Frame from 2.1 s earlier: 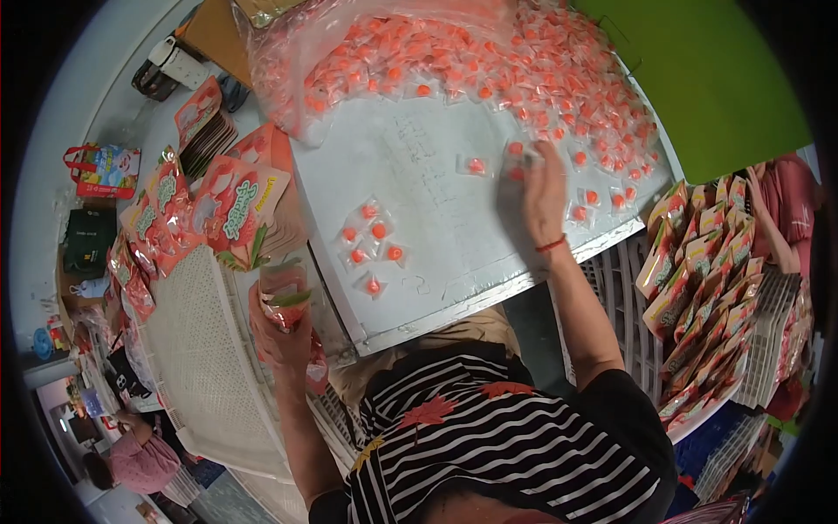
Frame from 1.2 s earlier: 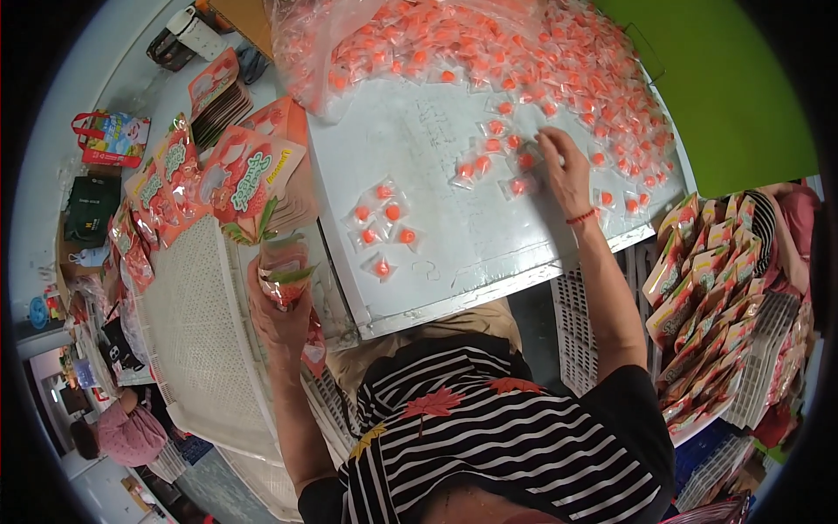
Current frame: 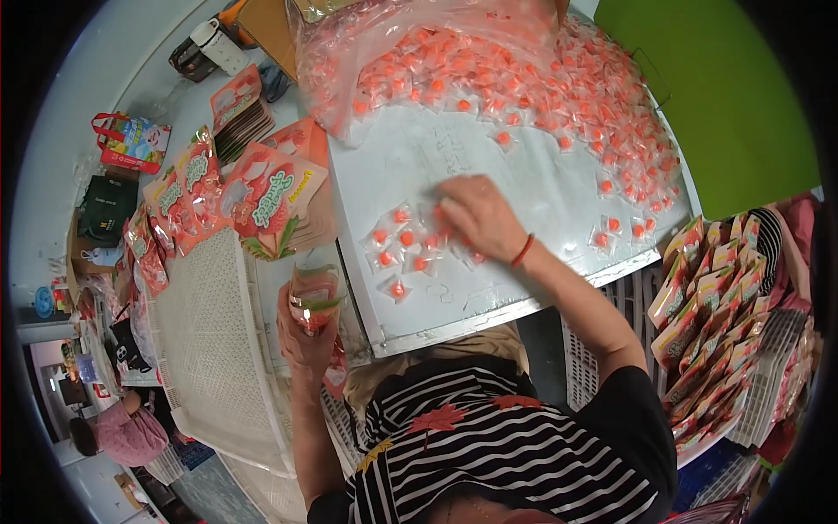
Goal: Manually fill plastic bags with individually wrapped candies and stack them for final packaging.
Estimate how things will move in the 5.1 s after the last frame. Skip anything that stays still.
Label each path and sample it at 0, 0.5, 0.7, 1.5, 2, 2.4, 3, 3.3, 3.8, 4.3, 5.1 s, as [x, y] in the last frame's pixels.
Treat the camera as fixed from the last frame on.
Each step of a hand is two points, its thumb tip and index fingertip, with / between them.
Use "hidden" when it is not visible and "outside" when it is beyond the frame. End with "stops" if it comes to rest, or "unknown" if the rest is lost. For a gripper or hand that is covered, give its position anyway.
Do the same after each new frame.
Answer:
orange Peeled Fudge pouch: [318, 312] [318, 305] [318, 300] [314, 295] [313, 302] [319, 306] [333, 278] [331, 273] [332, 274] [342, 273] [300, 275]
bunch of wrapped orange candies: hidden hidden [483, 138] [453, 157] [457, 180] [418, 192] [407, 158] [369, 206] [361, 219] hidden hidden
left hand: [330, 311]/[288, 282] [332, 302]/[288, 274] [334, 301]/[291, 271] [329, 296]/[284, 267] [333, 302]/[289, 272] [346, 306]/[299, 267] [375, 260]/[319, 220] [378, 258]/[327, 216] [383, 259]/[337, 215] [390, 255]/[329, 207] [329, 270]/[250, 248]
right hand: [448, 210]/[444, 183] [481, 129]/[479, 114] [519, 88]/[498, 91] [453, 157]/[443, 126] [481, 166]/[473, 132] [411, 211]/[397, 186] [383, 163]/[390, 164] [349, 201]/[364, 198] [348, 202]/[366, 203] [334, 199]/[337, 185] [376, 281]/[365, 241]

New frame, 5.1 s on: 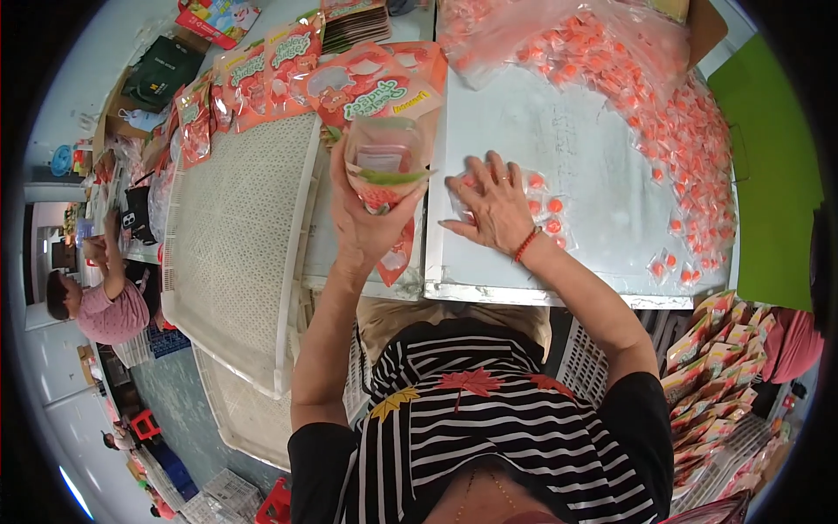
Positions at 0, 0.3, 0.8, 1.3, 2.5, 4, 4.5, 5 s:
orange Peeled Fudge pouch: [388, 183] [389, 187] [418, 186] [420, 188] [390, 172] [439, 172] [458, 178] [462, 215]
bunch of wrapped orange candies: [482, 203] [485, 179] [478, 126] [461, 146] hidden hidden hidden hidden
bunch of wrapped orange candies: [547, 212] [547, 212] [547, 212] [547, 212] [554, 206] [466, 131] hidden hidden
left hand: [419, 189]/[345, 136] [431, 195]/[380, 138] [460, 194]/[424, 130] [464, 198]/[426, 133] [431, 187]/[343, 138] [481, 184]/[418, 121] [458, 189]/[404, 103] [442, 172]/[454, 170]
right hand: [449, 221]/[454, 178] [469, 178]/[474, 171] [493, 81]/[476, 90] [474, 119]/[465, 111] [538, 215]/[567, 175] [470, 136]/[473, 110] [473, 207]/[497, 185] [490, 233]/[495, 202]

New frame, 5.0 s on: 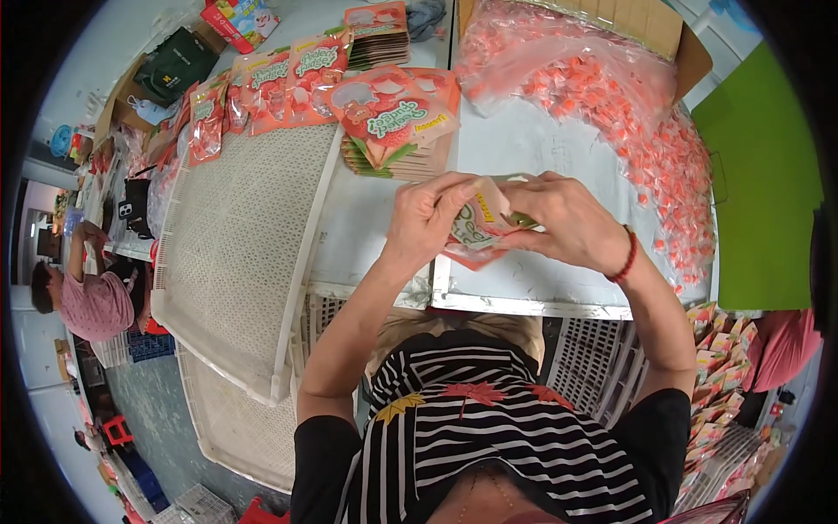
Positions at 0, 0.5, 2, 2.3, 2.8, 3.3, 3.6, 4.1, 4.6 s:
orange Peeled Fudge pouch: [481, 223] [450, 212] [416, 213] [374, 197] [382, 124] [370, 145] [297, 151] [194, 126] [233, 100]
left hand: [467, 183]/[473, 184] [434, 155]/[452, 165] [416, 163]/[413, 174] [354, 147]/[351, 145] [364, 200]/[378, 196] [380, 222]/[330, 191] [354, 189]/[287, 169] [228, 124]/[200, 137] [246, 95]/[221, 117]
right hand: [505, 239]/[509, 213] [497, 201]/[489, 176] [466, 211]/[469, 201] [430, 184]/[432, 189] [446, 112]/[429, 119] [422, 139]/[431, 134] [317, 161]/[321, 156] [421, 191]/[418, 190] [464, 211]/[463, 211]

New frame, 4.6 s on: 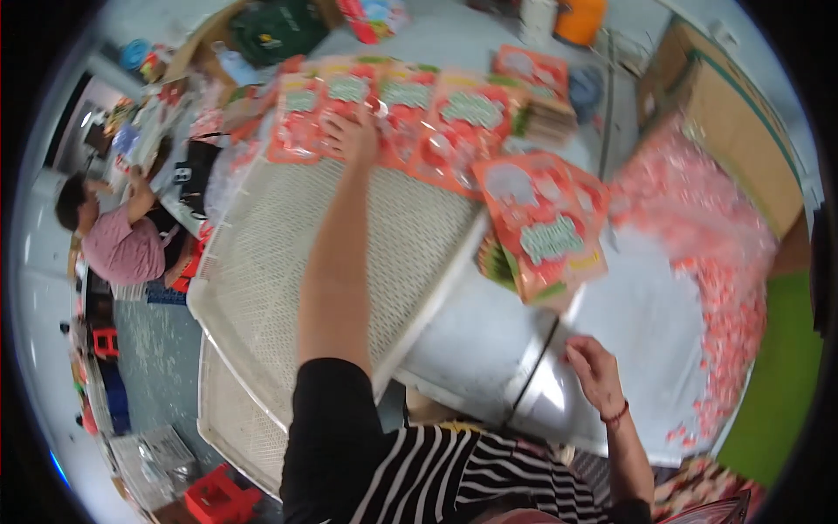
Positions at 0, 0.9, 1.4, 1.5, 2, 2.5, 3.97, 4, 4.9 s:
orange Peeled Fudge pouch: [543, 225] [553, 219] [612, 329] [621, 328] [595, 340] [595, 349] [549, 368] [547, 367] [511, 360]
bunch of wrapped orange candies: hidden hidden hidden hidden hidden hidden [702, 243] [699, 238] [632, 316]
left hand: [360, 103]/[322, 115] [540, 265]/[545, 255] [587, 373]/[580, 367] [587, 364]/[578, 358] [593, 360]/[607, 348] [600, 390]/[622, 376] [549, 374]/[568, 335] [547, 374]/[566, 335] [512, 362]/[521, 323]
right hand: [570, 353]/[567, 347] [570, 404]/[570, 395] [605, 364]/[599, 366] [606, 369]/[600, 374] [602, 372]/[612, 364] [614, 367]/[601, 354] [690, 227]/[705, 220] [685, 225]/[702, 218] [647, 314]/[650, 293]

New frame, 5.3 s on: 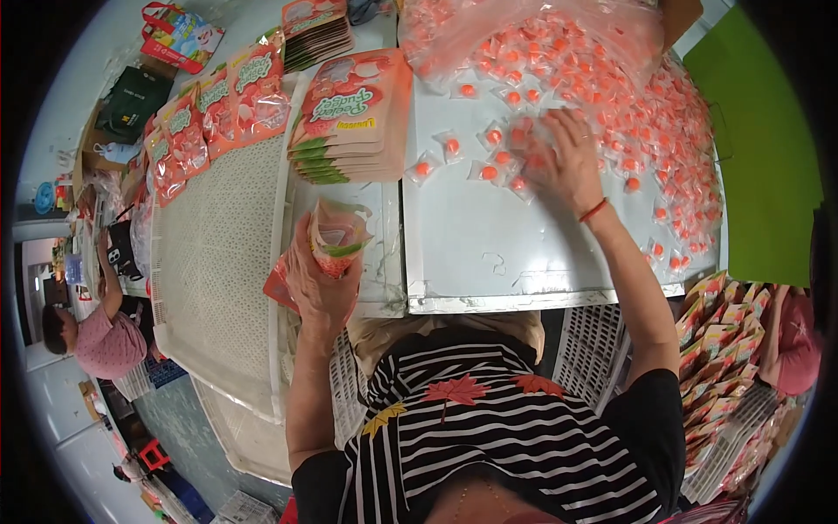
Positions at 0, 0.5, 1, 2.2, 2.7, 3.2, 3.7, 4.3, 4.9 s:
orange Peeled Fudge pouch: [322, 254] [322, 259] [322, 255] [335, 247] [337, 246] [338, 245] [337, 247] [340, 246] [330, 244]
bunch of wrapped orange candies: [471, 153] [471, 153] [455, 154] [441, 224] stops
right hand: [538, 146]/[546, 119] [534, 176]/[543, 133] [425, 172]/[434, 128] [415, 216]/[425, 177] [523, 166]/[535, 142] [617, 137]/[582, 125] [585, 120]/[558, 113] [467, 174]/[463, 155] [549, 98]/[542, 84]

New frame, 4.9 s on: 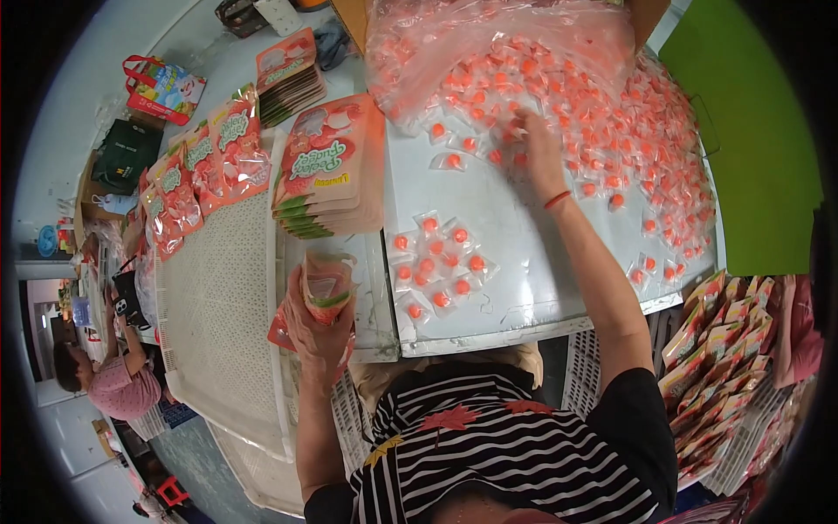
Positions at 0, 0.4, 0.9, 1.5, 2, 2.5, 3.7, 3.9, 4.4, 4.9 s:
orange Peeled Fudge pouch: [321, 299] [322, 300] [324, 297] [322, 297] [324, 292] [331, 286] [354, 249] [330, 250] [339, 275] [366, 261]
bunch of wrapped orange candies: [424, 265] [424, 265] [424, 265] [424, 265] [424, 265] [424, 265] [424, 265] [424, 281] [442, 235] [423, 203]
bunch of wrapped orange candies: [477, 147] [477, 147] [477, 147] [477, 147] [469, 155] [488, 192] [337, 268] hidden hidden hidden
left hand: [347, 296]/[299, 265] [346, 295]/[298, 264] [348, 295]/[300, 263] [347, 295]/[299, 263] [348, 292]/[300, 260] [363, 291]/[307, 254] [416, 258]/[348, 209] [382, 258]/[287, 222] [392, 273]/[335, 231] [421, 262]/[371, 213]
right hand: [522, 126]/[514, 112] [546, 115]/[535, 114] [532, 119]/[526, 112] [511, 158]/[513, 144] [454, 170]/[458, 140] [474, 198]/[477, 185] [379, 234]/[373, 205] [407, 292]/[404, 244] [418, 246]/[422, 232] [416, 181]/[410, 185]

